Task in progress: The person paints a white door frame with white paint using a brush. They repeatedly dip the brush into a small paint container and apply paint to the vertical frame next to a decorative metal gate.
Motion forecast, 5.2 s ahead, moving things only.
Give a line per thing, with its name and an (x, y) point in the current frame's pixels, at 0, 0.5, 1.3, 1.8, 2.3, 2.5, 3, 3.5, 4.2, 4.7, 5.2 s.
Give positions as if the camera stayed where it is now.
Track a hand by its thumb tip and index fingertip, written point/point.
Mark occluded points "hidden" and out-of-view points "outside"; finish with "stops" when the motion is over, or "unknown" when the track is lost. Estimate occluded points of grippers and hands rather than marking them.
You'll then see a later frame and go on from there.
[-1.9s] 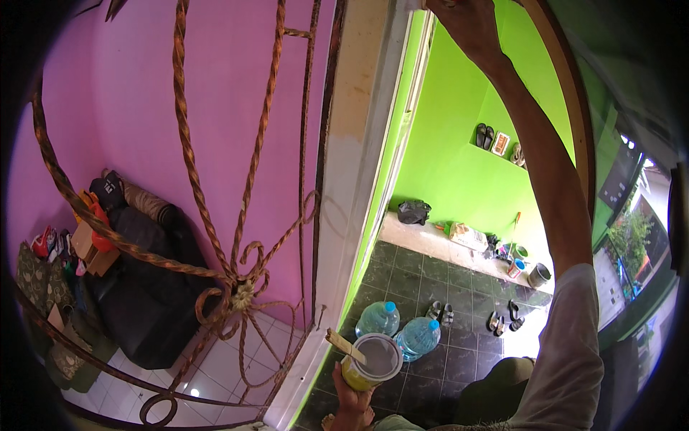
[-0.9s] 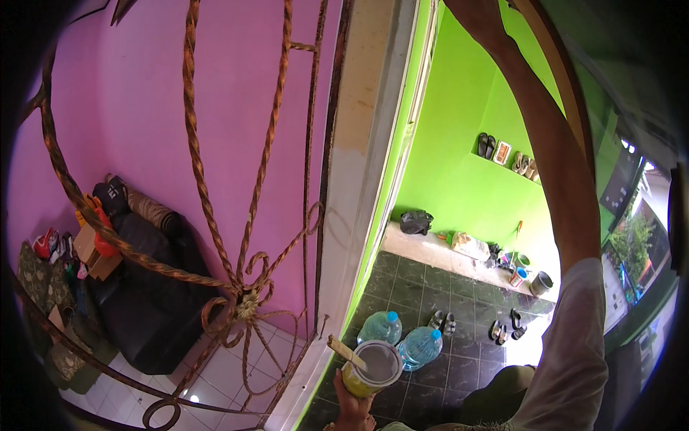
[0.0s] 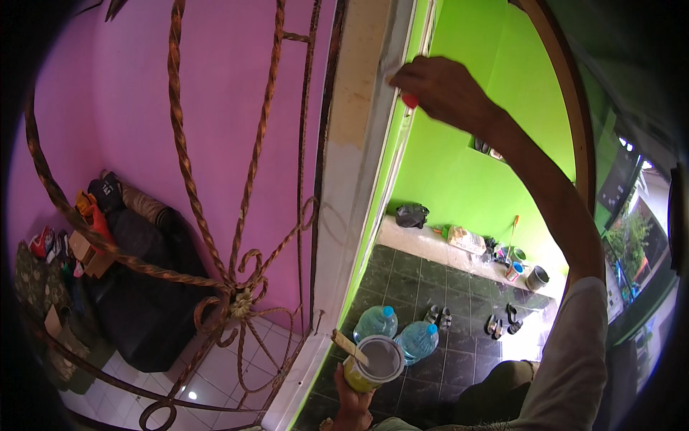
paintbrush with red-tipped wooden handle: (402, 87) (402, 84) (402, 79) (378, 165) (397, 93) (396, 87) (372, 189) (374, 205) (377, 312) (373, 312) (379, 286)
small yellow paint can with stirring stick: (375, 363) (379, 359) (378, 364) (379, 367) (377, 367) (380, 366) (377, 372) (381, 376) (364, 400) (355, 410) (359, 408)
left hand: (337, 366)/(359, 354) (343, 361)/(365, 349) (341, 365)/(363, 353) (341, 368)/(362, 358) (339, 368)/(362, 358) (340, 367)/(364, 357) (338, 373)/(359, 363) (340, 377)/(361, 367) (336, 392)/(360, 377) (336, 390)/(359, 379) (343, 386)/(372, 379)
right hand: (416, 92)/(397, 85) outside (392, 82)/(401, 76) (379, 182)/(378, 172) (394, 96)/(399, 92) (402, 96)/(391, 82) (374, 195)/(369, 190) (377, 222)/(374, 215) (380, 302)/(380, 311) (375, 305)/(368, 309) (377, 290)/(377, 278)

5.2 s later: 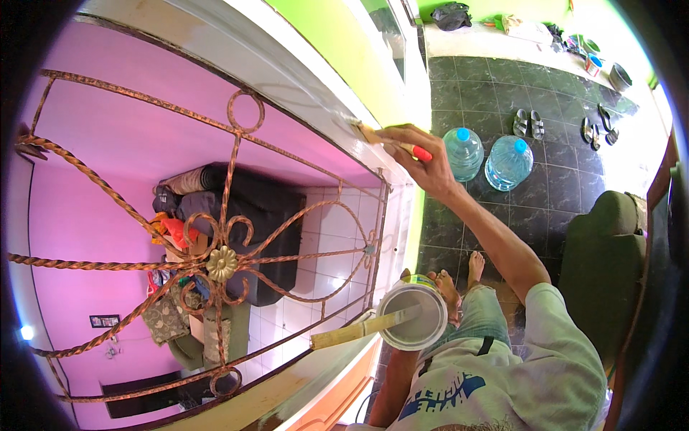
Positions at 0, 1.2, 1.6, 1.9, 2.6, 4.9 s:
paintbrush with red-tipped wooden handle: (390, 141) (363, 116) (383, 143) (297, 78) (467, 184) (471, 251)
small yellow paint can with stirring stick: (412, 314) (411, 307) (410, 303) (418, 297) (422, 292) (430, 271)
left hand: (394, 284)/(424, 272) (384, 291)/(403, 266) (374, 293)/(401, 266) (380, 290)/(404, 264) (378, 294)/(405, 268) (386, 277)/(412, 260)
right hand: (389, 147)/(381, 130) (369, 131)/(357, 108) (385, 151)/(376, 139) (306, 90)/(290, 76) (488, 177)/(478, 176) (490, 235)/(484, 225)

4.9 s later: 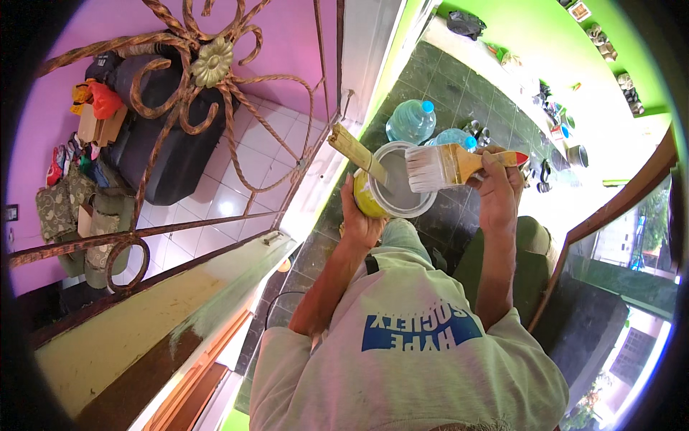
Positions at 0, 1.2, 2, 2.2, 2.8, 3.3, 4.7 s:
paintbrush with red-tipped wooden handle: (463, 165) (486, 87) (486, 61) (488, 49) (490, 21) hidden hidden
small yellow paint can with stirring stick: (394, 182) (416, 107) (411, 76) (411, 63) (412, 55) (398, 84) (393, 100)
left hand: (346, 174)/(377, 167) (362, 119)/(396, 101) (360, 82)/(395, 68) (362, 69)/(396, 56) (360, 61)/(395, 47) (344, 94)/(380, 75) (341, 106)/(374, 89)
right hand: (488, 156)/(480, 149) (517, 103)/(510, 90) (510, 78)/(510, 67) (515, 68)/(514, 57) (517, 37)/(513, 26) unknown

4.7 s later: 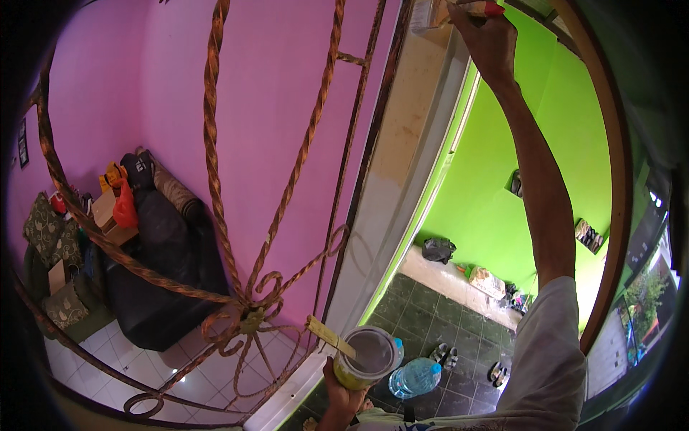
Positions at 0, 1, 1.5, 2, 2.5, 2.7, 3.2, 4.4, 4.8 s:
paintbrush with red-tipped wooden handle: (454, 11) (432, 20) (425, 31) (422, 43) (424, 52) (424, 59) (420, 81) (401, 143) (395, 168)
right hand: (452, 6)/(461, 11) (436, 6)/(450, 11) (433, 16)/(443, 20) (428, 28)/(439, 31) (423, 44)/(436, 46) (419, 52)/(434, 52) (406, 79)/(422, 70) (391, 143)/(401, 139) (386, 168)/(395, 165)

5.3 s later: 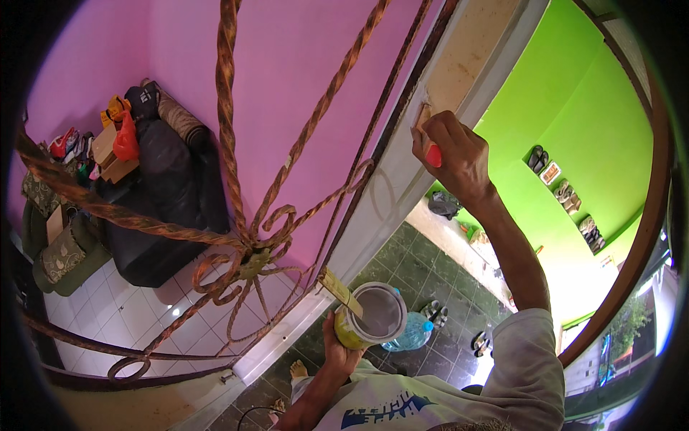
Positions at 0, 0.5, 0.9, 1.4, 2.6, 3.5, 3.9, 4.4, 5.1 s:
paintbrush with red-tipped wooden handle: (426, 134) (416, 144) (464, 112) (455, 71) (430, 140) (445, 59) (401, 168) (474, 50) (495, 27)
right hand: (417, 131)/(429, 132) (409, 146)/(418, 144) (457, 112)/(466, 103) (457, 69)/(463, 44) (429, 158)/(423, 146) (447, 75)/(441, 60) (402, 178)/(395, 165) (485, 70)/(469, 53) (490, 11)/(495, 7)

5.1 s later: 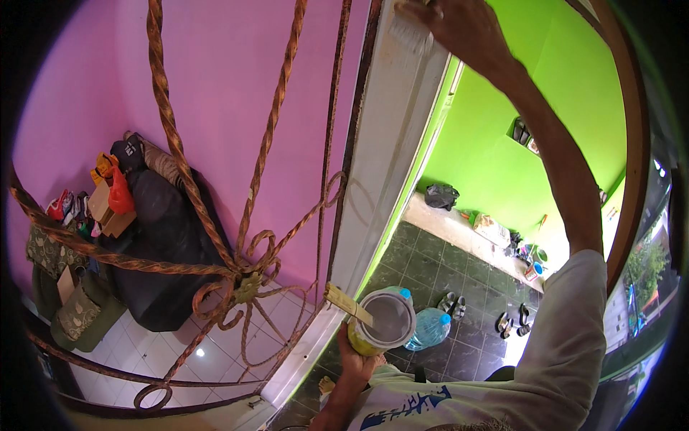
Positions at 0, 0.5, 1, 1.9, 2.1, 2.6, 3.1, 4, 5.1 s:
paintbrush with red-tipped wooden handle: (418, 15) (409, 69) (417, 39) outside outside (441, 8) (424, 20) (444, 10) (427, 68)
right hand: (409, 1)/outside (413, 89)/(402, 77) outside outside outside (462, 11)/(430, 0) (445, 33)/(422, 27) (432, 10)/(444, 1) (412, 65)/(426, 58)

